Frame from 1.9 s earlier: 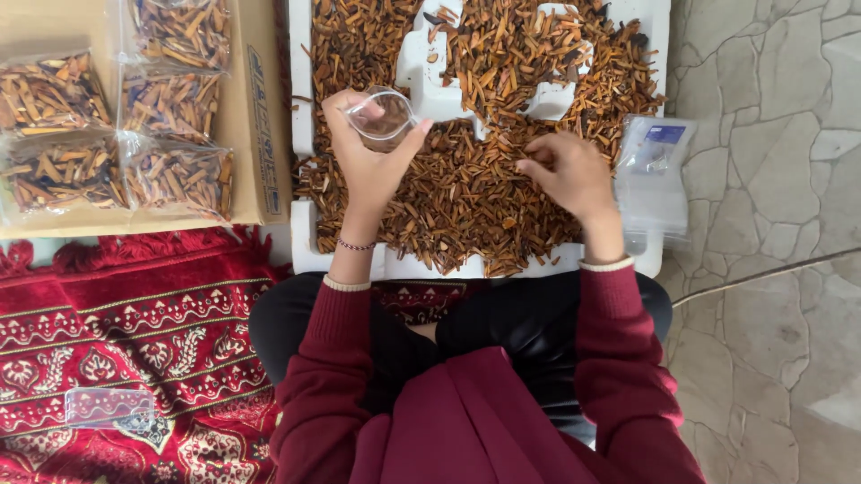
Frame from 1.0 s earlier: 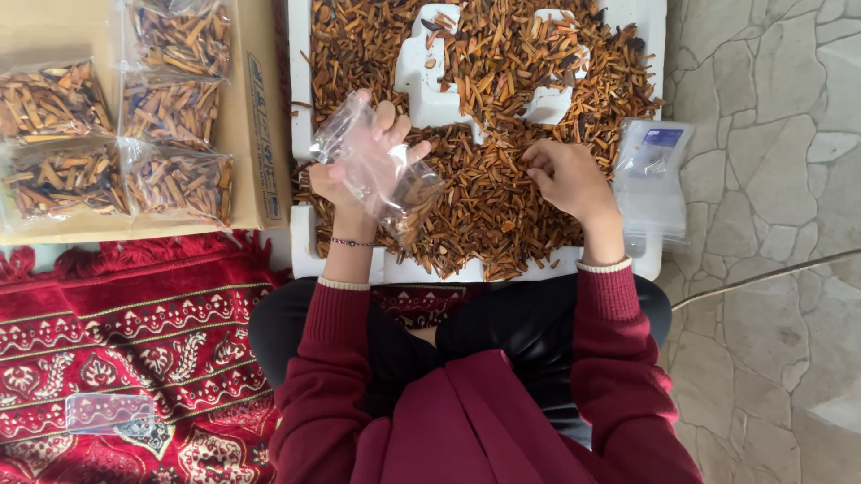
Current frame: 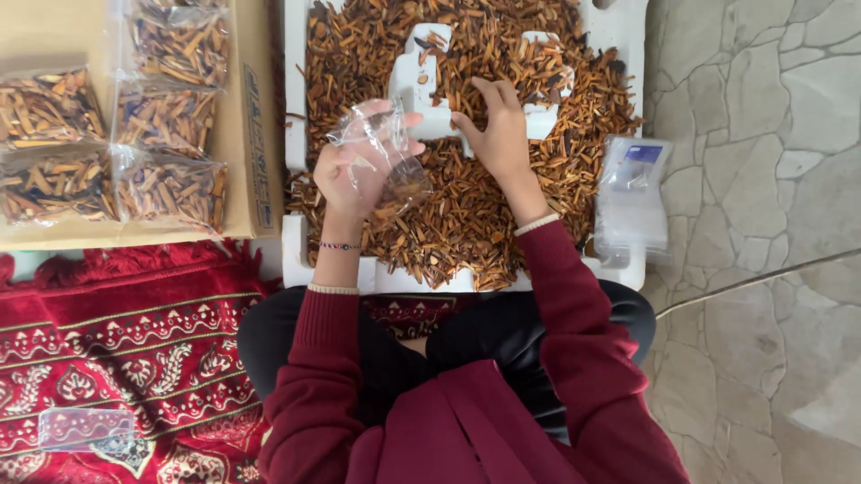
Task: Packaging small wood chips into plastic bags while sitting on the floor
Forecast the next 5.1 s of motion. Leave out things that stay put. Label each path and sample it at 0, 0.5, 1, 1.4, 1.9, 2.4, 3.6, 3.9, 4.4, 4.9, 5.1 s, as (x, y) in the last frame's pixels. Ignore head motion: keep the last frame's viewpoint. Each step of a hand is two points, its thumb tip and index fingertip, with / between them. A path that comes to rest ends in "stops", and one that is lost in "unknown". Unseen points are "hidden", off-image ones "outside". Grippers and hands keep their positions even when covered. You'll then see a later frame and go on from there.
clear plastic zip bag: (381, 159) (375, 158) (375, 161) (456, 207) (431, 185) (370, 155) (350, 150) (356, 150) (360, 151) (361, 150) (367, 153)
small bunch of brown wood chips: hidden (502, 103) (516, 99) (489, 163) hidden hidden hidden hidden hidden hidden hidden
left hand: (357, 153)/(391, 110) (348, 154)/(380, 110) (347, 151)/(377, 123) (435, 211)/(486, 179) (424, 186)/(462, 156) (331, 145)/(376, 100) (310, 153)/(348, 97) (313, 152)/(351, 96) (321, 151)/(363, 100) (327, 153)/(368, 99) (335, 154)/(374, 102)
right hand: (456, 113)/(475, 79) (496, 105)/(491, 96) (517, 106)/(505, 89) (501, 159)/(483, 146) (540, 174)/(511, 165) (515, 217)/(512, 206) (472, 186)/(472, 175) (515, 170)/(510, 158) (497, 186)/(499, 172) (569, 161)/(563, 142) (549, 165)/(537, 155)

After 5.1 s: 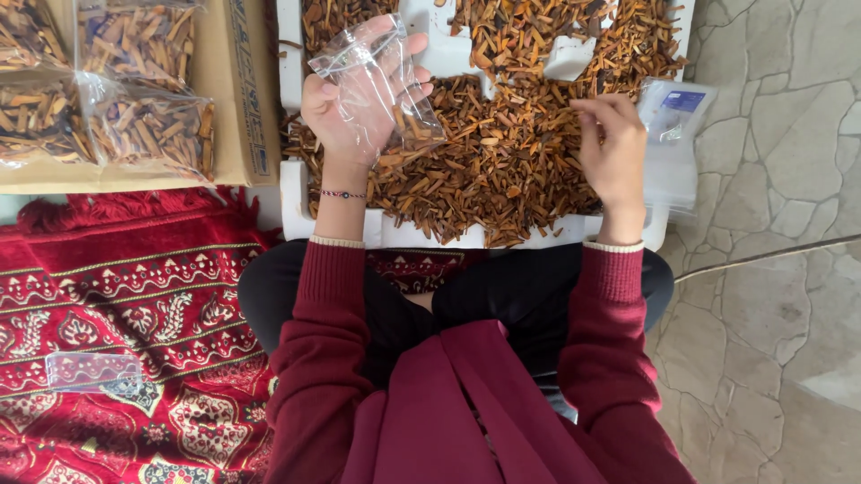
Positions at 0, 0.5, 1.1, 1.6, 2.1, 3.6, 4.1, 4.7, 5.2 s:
clear plastic zip bag: (379, 90) (379, 89) (379, 88) (381, 90) (376, 90) (460, 158) (462, 178) (422, 124) (379, 93)
small bunch of brown wood chips: hidden hidden hidden hidden hidden (517, 136) (513, 159) hidden hidden
left hand: (342, 90)/(389, 26) (341, 88)/(391, 25) (343, 87)/(392, 25) (344, 89)/(391, 27) (338, 86)/(387, 25) (466, 162)/(521, 126) (467, 181)/(518, 162) (383, 97)/(449, 65) (349, 75)/(396, 28)
right hand: (585, 114)/(572, 101) (562, 124)/(571, 126) (568, 126)/(576, 117) (577, 107)/(582, 110) (472, 178)/(444, 173) (537, 133)/(520, 117) (500, 168)/(497, 151) (557, 130)/(575, 136) (432, 197)/(432, 194)

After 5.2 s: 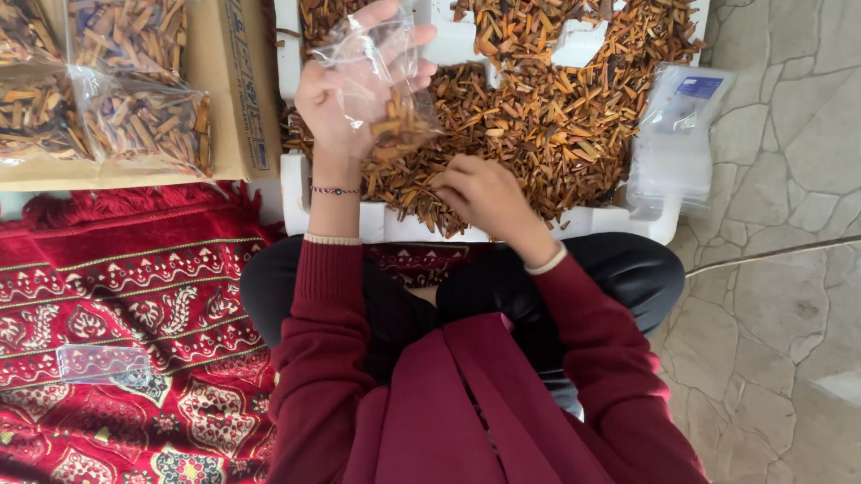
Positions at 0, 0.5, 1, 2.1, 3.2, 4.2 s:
clear plastic zip bag: (378, 85) (377, 81) (384, 83) (381, 82) (485, 172) (438, 122)
small bunch of brown wood chips: hidden hidden hidden (457, 156) (517, 141) hidden
left hand: (347, 66)/(395, 14) (342, 73)/(389, 13) (350, 77)/(397, 15) (346, 78)/(393, 12) (481, 156)/(535, 142) (411, 108)/(484, 75)
right hand: (436, 191)/(436, 188) (405, 206)/(406, 190) (418, 198)/(403, 199) (464, 163)/(444, 139) (525, 141)/(506, 128) (574, 119)/(569, 119)

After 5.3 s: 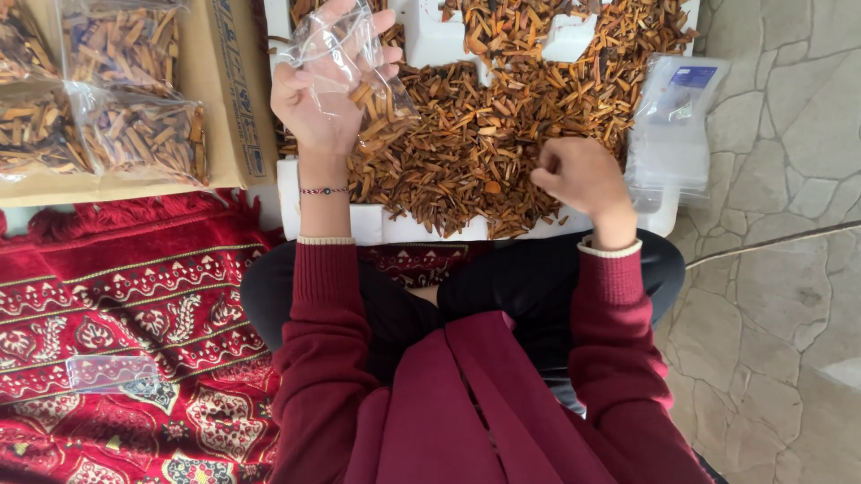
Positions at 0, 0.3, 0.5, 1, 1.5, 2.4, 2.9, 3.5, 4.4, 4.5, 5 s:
clear plastic zip bag: (350, 78) (352, 81) (355, 80) (369, 82) (369, 81) (408, 105) (462, 159) (484, 175) (479, 169) (479, 170) (447, 127)
small bunch of brown wood chips: hidden hidden hidden hidden hidden (545, 144) (535, 112) (536, 146) (522, 126) (516, 124) hidden
left hand: (310, 71)/(354, 9) (313, 70)/(354, 5) (317, 72)/(356, 9) (333, 75)/(374, 15) (334, 75)/(377, 13) (391, 86)/(439, 50) (455, 161)/(513, 130) (464, 170)/(536, 140) (464, 148)/(534, 137) (460, 148)/(532, 137) (418, 105)/(491, 68)
right hand: (534, 170)/(541, 178) (556, 195)/(552, 187) (543, 201)/(548, 191) (529, 204)/(538, 185) (539, 199)/(530, 193) (537, 150)/(539, 137) (520, 113)/(512, 107) (513, 148)/(504, 149) (518, 135)/(504, 118) (516, 130)/(510, 117) (548, 92)/(549, 85)

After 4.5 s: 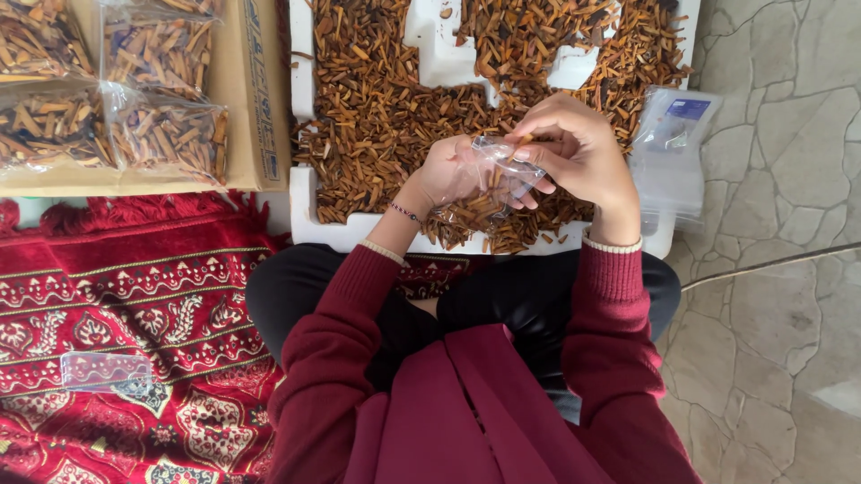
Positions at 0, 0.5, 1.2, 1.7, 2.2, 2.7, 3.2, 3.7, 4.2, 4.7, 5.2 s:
clear plastic zip bag: (487, 183) (460, 141) (380, 100) (383, 97) (397, 102) stops
thin orange-brown wood chip: hidden hidden hidden hidden hidden hidden hidden hidden (594, 101) (600, 89) (645, 106)
left hand: (471, 162)/(538, 155) (435, 119)/(503, 90) (322, 89)/(375, 16) (329, 89)/(375, 19) (356, 95)/(405, 30) (360, 95)/(408, 29) (359, 98)/(406, 33) stops
right hand: (524, 146)/(520, 133) (556, 112)/(557, 105) (628, 161)/(635, 145) (587, 153)/(595, 149) (570, 172)/(588, 172) (650, 174)/(651, 160) (616, 140)/(620, 139) (677, 127)/(683, 118) (604, 110)/(604, 109) (598, 101)/(602, 102) (664, 104)/(643, 119)

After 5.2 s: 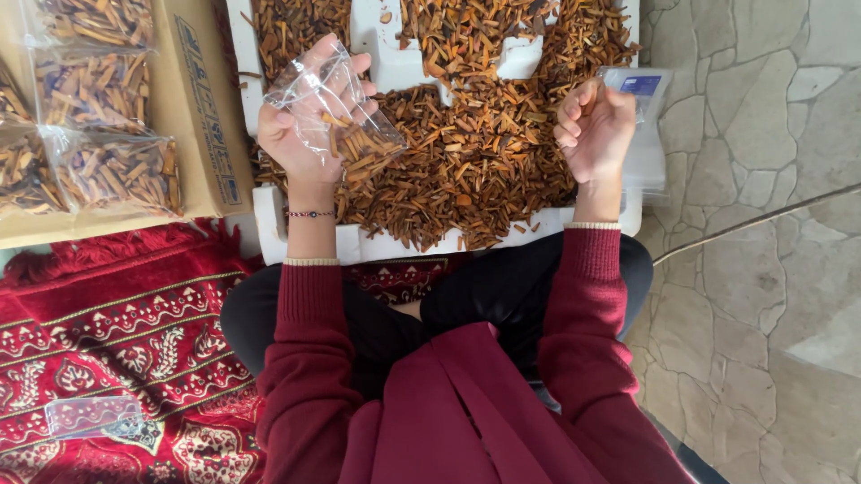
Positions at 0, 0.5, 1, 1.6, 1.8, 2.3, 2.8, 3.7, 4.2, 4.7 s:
right hand: (605, 89)/(587, 106) (548, 101)/(535, 104) (492, 144)/(487, 149) (474, 145)/(469, 140) (511, 135)/(504, 126) (520, 139)/(526, 129) (516, 145)/(521, 133) (497, 130)/(494, 135) (453, 138)/(454, 130) (455, 137)/(459, 141)

